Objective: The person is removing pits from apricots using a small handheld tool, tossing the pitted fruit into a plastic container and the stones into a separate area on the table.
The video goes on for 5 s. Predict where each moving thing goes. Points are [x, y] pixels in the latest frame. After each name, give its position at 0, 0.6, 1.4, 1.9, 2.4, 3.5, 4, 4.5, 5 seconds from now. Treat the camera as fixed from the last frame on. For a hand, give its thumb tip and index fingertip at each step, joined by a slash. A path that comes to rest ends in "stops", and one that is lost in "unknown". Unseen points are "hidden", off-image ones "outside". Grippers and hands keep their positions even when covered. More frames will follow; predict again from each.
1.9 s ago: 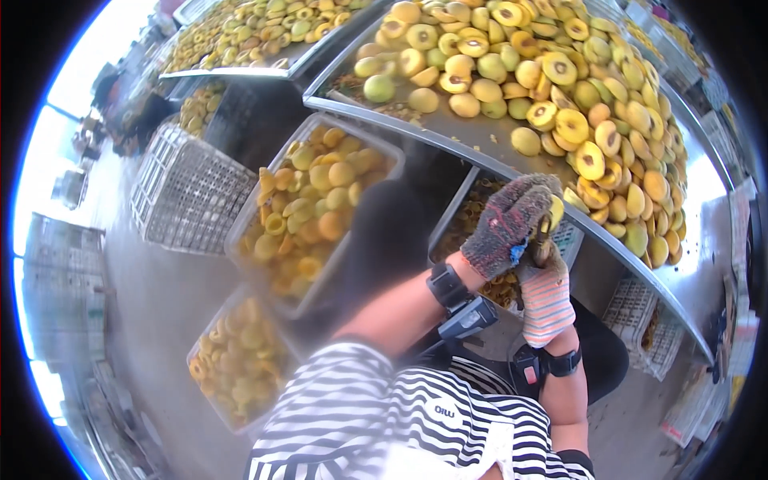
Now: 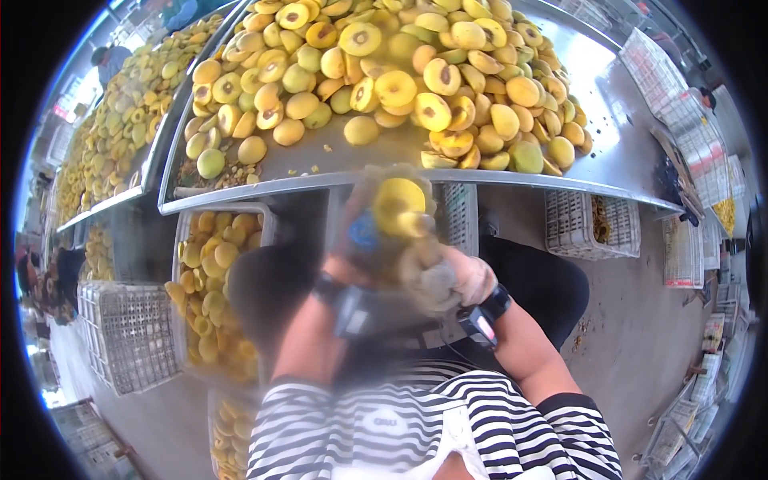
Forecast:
small pitting tool: [424, 240] [408, 181] [383, 242] [370, 251] [346, 262] [373, 255] [366, 260] [372, 264] [372, 263]
yellow apricot half: [400, 205] [375, 206] [177, 286] hidden hidden hidden hidden hidden hidden
left hand: [373, 188]/[411, 174] [359, 207]/[365, 186] [185, 294]/[170, 298] [196, 339]/[185, 338] [201, 251]/[187, 244] [238, 276]/[223, 268] [223, 358]/[205, 351] [244, 360]/[228, 352] [267, 365]/[263, 366]
right hand: [409, 286]/[406, 286] [392, 205]/[396, 192] [388, 260]/[393, 243] [375, 268]/[380, 251] [342, 279]/[357, 264] [380, 271]/[380, 255] [381, 273]/[375, 262] [384, 278]/[377, 265] [383, 280]/[380, 262]

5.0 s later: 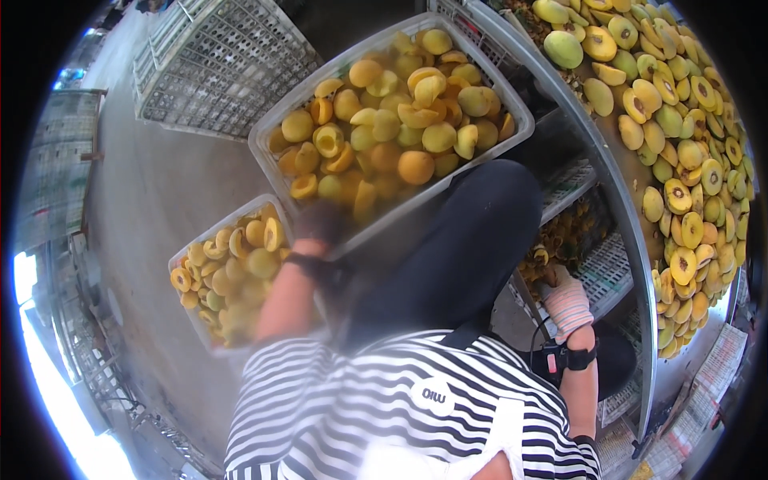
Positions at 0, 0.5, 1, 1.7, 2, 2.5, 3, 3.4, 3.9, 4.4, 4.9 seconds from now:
left hand: [347, 223]/[338, 216] [380, 207]/[370, 182] [327, 192]/[321, 178] [325, 141]/[319, 122] [345, 116]/[340, 103] [422, 130]/[428, 102] [353, 210]/[359, 190] [356, 224]/[352, 189] [361, 180]/[357, 163] [373, 188]/[376, 173] [440, 105]/[437, 83]

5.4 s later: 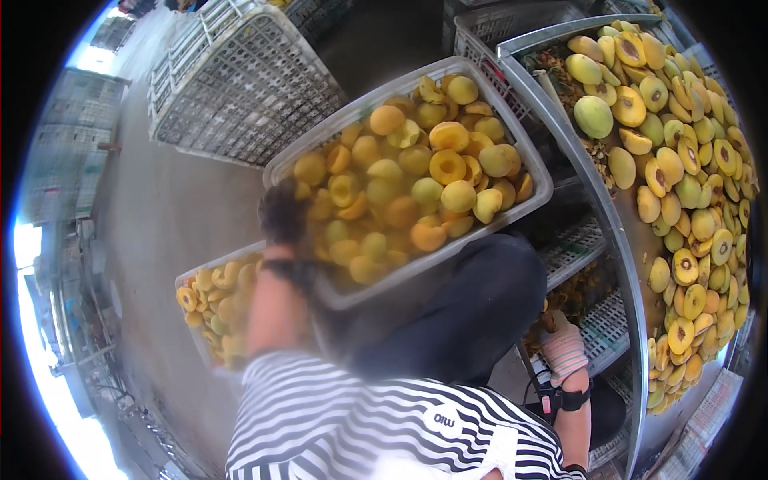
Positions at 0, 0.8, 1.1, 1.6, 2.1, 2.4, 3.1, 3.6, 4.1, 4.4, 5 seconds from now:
small pitting tool: [547, 317] [550, 325] [540, 319] [545, 323] [550, 320] [548, 321] [557, 327] [566, 318] [559, 322] [555, 313] [580, 324]
left hand: [308, 200]/[289, 181] [369, 128]/[359, 108] [399, 102]/[409, 84] [424, 85]/[414, 71] [455, 126]/[457, 98] [475, 143]/[476, 117] [497, 216]/[501, 188] [329, 227]/[315, 205] [357, 258]/[347, 234] [351, 248]/[341, 225] [584, 129]/[611, 101]
right hand: [540, 328]/[544, 315] [543, 338]/[553, 328] [535, 334]/[545, 323] [540, 332]/[550, 324] [542, 333]/[551, 324] [540, 335]/[552, 327] [547, 334]/[550, 323] [557, 336]/[564, 321] [551, 344]/[562, 326] [549, 331]/[560, 316] [569, 345]/[578, 336]

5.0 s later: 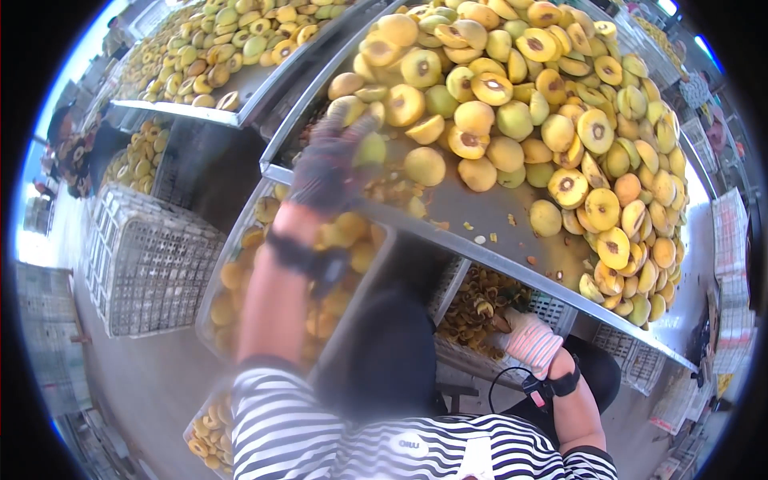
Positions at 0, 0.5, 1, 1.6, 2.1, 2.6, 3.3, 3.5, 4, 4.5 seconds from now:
small pitting tool: [493, 317] [511, 303] [553, 297] [558, 291] [523, 279] [539, 295] [539, 320] [518, 309] [515, 311] [502, 313]
yellow apricot half: [424, 166] [439, 167] [570, 295] [569, 276] [537, 267] [540, 275] [545, 287] [525, 262] [249, 282] hidden
left hand: [364, 166]/[366, 124] [433, 179]/[436, 151] [557, 288]/[571, 260] [559, 235]/[577, 237] [540, 237]/[547, 234] [569, 280]/[576, 256] [528, 227]/[565, 248] [474, 204]/[523, 212] [252, 284]/[248, 266] [292, 232]/[291, 213]
right hand: [491, 342]/[501, 326] [505, 328]/[517, 310] [547, 316]/[555, 300] [554, 306]/[567, 294] [514, 321]/[515, 298] [518, 306]/[516, 285] [528, 355]/[519, 347] [518, 328]/[518, 309] [512, 334]/[520, 317] [498, 332]/[512, 317]

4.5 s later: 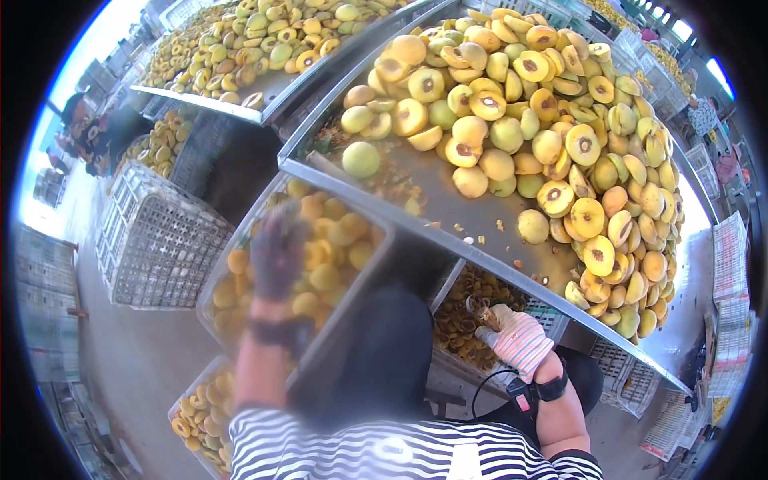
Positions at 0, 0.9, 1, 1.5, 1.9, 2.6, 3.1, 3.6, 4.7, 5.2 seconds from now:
small pitting tool: [484, 314] [587, 279] [572, 283] [527, 290] [502, 292] [477, 286] [505, 291] [482, 294] [521, 315] [510, 307]
yellow apricot half: [425, 138] [550, 273] [528, 284] [522, 274] [502, 274] [496, 278] [496, 274] [501, 286] [519, 275] [521, 280]
left hand: [294, 225]/[295, 207] [527, 301]/[552, 261] [539, 277]/[546, 246] [535, 246]/[556, 254] [512, 249]/[532, 252] [514, 278]/[520, 255] [515, 295]/[514, 252] [527, 290]/[526, 270] [529, 294]/[540, 270] [531, 294]/[542, 276]
right hand: [479, 332]/[493, 319] [564, 300]/[554, 275] [553, 303]/[553, 282] [522, 314]/[540, 279] [493, 324]/[521, 270] [472, 310]/[474, 292] [508, 306]/[519, 268] [474, 321]/[473, 298] [498, 329]/[495, 318] [453, 309]/[446, 296]

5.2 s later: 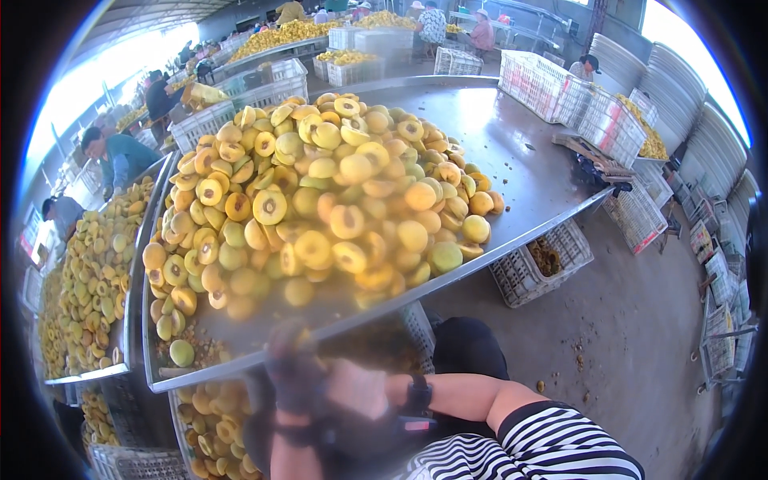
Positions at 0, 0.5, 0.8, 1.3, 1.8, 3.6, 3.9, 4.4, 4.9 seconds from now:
small pitting tool: [309, 361] [310, 360] [314, 369] [334, 384] [356, 362] [331, 348] [319, 347] [325, 337] [329, 336]
yellow apricot half: [302, 337] [304, 342] [307, 349] [332, 367] [192, 406] hidden hidden hidden hidden
yellow apricot half: [241, 307] [241, 307] [241, 307] [241, 307] [241, 307] [256, 316] [289, 334] [298, 332] [304, 333]
left hand: [307, 343]/[300, 326] [292, 344]/[289, 329] [296, 338]/[295, 329] [315, 356]/[319, 344] [177, 420]/[172, 405] [240, 314]/[240, 297] [268, 327]/[274, 305] [283, 329]/[288, 311] [289, 325]/[294, 310]
right hand: [309, 388]/[296, 385] [318, 395]/[310, 387] [331, 405]/[318, 403] [334, 414]/[336, 399] [362, 373]/[366, 359] [339, 368]/[341, 355] [326, 363]/[326, 347] [338, 355]/[336, 335] [348, 347]/[346, 341]

